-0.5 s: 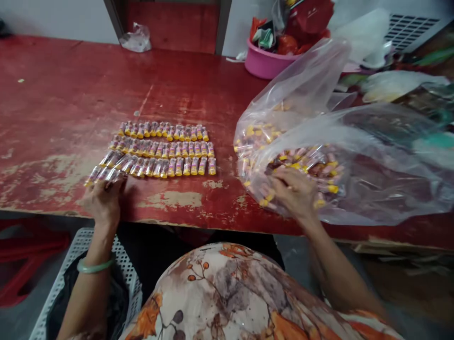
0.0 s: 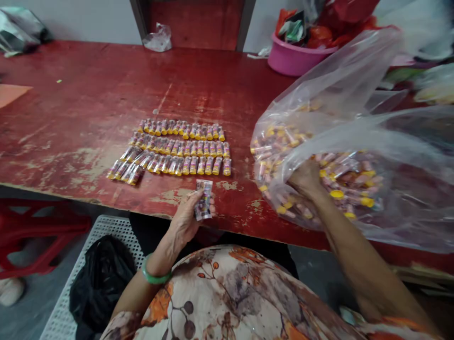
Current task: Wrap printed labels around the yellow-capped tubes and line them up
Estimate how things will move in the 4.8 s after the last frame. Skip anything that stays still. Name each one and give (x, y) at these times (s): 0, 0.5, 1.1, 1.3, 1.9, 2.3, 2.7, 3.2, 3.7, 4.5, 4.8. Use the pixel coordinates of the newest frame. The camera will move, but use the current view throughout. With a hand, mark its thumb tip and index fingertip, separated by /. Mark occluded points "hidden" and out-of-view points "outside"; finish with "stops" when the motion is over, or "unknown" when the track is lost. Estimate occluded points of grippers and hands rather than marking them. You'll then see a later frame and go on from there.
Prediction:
yellow-capped tube: hidden hidden (234, 214) (235, 214) (240, 204) (234, 211) (223, 212) (211, 205) (217, 210) (221, 215) (220, 217)
stack of printed label sleeves: (204, 201) (211, 201) (211, 204) (209, 206) (204, 195) (204, 198) (196, 203) (195, 208) (204, 216) stops
left hand: (205, 191)/(208, 195) (216, 193)/(214, 195) (221, 198)/(223, 195) (213, 198)/(213, 195) (211, 192)/(205, 202) (209, 193)/(205, 203) (209, 199)/(208, 207) (212, 206)/(212, 208) (224, 222)/(222, 223) (224, 226)/(222, 228) (221, 225)/(222, 226)
right hand: (282, 169)/(285, 173) (297, 162)/(297, 170) (229, 201)/(233, 206) (228, 200)/(233, 205) (239, 200)/(238, 201) (238, 212)/(235, 207) (223, 221)/(224, 219) (224, 224)/(217, 210) (233, 219)/(227, 220) (232, 229)/(219, 199) (230, 231)/(217, 202)

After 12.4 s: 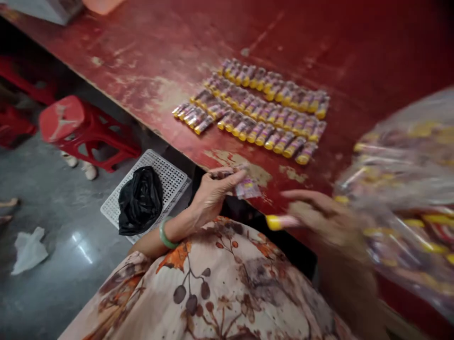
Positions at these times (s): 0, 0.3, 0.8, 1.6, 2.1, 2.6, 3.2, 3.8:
yellow-capped tube: hidden (255, 201) (272, 194) hidden hidden hidden (271, 212) (250, 212)
stack of printed label sleeves: (234, 179) (235, 180) (232, 175) (222, 184) (231, 209) (228, 206) (215, 185) (220, 189)
left hand: (248, 174)/(244, 173) (252, 174)/(245, 174) (241, 167)/(233, 170) (231, 178)/(227, 183) (250, 221)/(251, 197) (244, 210)/(239, 203) (225, 182)/(215, 186) (236, 193)/(229, 196)

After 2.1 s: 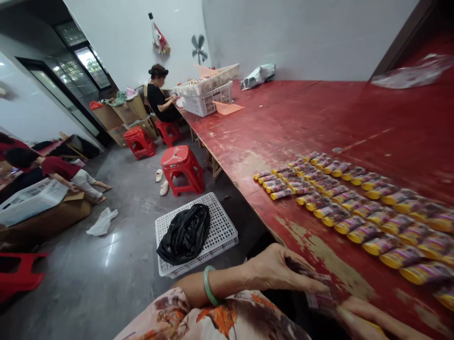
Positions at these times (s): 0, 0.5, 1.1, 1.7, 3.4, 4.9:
yellow-capped tube: hidden hidden (371, 313) (336, 301) (317, 282) (318, 252)
stack of printed label sleeves: (307, 278) (303, 274) (291, 245) (296, 252) (283, 254) (292, 247)
left hand: (335, 296)/(337, 283) (327, 286)/(317, 282) (306, 247)/(290, 247) (317, 265)/(305, 266) (311, 263)/(303, 266) (320, 258)/(311, 266)

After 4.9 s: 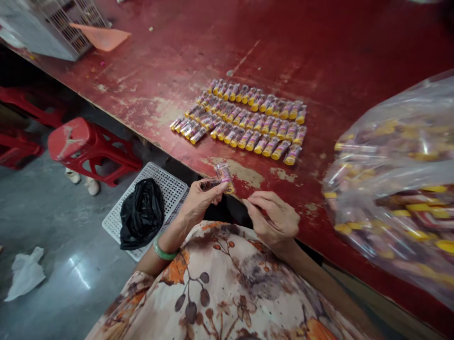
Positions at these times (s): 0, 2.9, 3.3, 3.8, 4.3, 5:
yellow-capped tube: (226, 178) (202, 140) stops
yellow-capped tube: hidden (247, 235) (252, 217) (242, 206) (234, 204) (240, 203)
left hand: (228, 182)/(226, 191) (217, 189)/(216, 182) (218, 181)/(213, 180) (223, 179)/(221, 181) stops
right hand: (250, 203)/(248, 202) (249, 234)/(245, 235) (251, 224)/(248, 217) (241, 213)/(242, 206) (235, 216)/(237, 210) (238, 211)/(242, 204)

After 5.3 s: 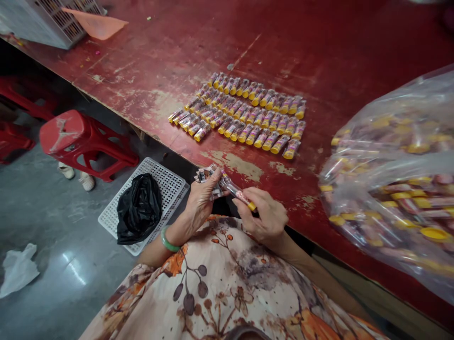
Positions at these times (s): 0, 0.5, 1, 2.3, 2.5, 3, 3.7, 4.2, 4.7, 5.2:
yellow-capped tube: (240, 195) (235, 191) (237, 194) (258, 198) (256, 200) (244, 200) (242, 190) (244, 187) (245, 189) (245, 191)
stack of printed label sleeves: (209, 178) (208, 179) (208, 181) (209, 179) (211, 181) (210, 183) (224, 188) (225, 185) (228, 187) (228, 187)
left hand: (221, 169)/(219, 173) (219, 170)/(218, 171) (222, 174)/(219, 174) (223, 175)/(220, 179) (225, 175)/(221, 181) (228, 182)/(225, 185) (244, 193)/(240, 194) (246, 189)/(242, 191) stops
right hand: (238, 201)/(241, 194) (233, 205)/(234, 198) (235, 205)/(236, 199) (256, 200)/(254, 194) (255, 205)/(256, 196) (242, 209)/(247, 201) (251, 206)/(248, 196) (252, 206)/(250, 200) (240, 206)/(254, 174) (241, 206)/(250, 177)

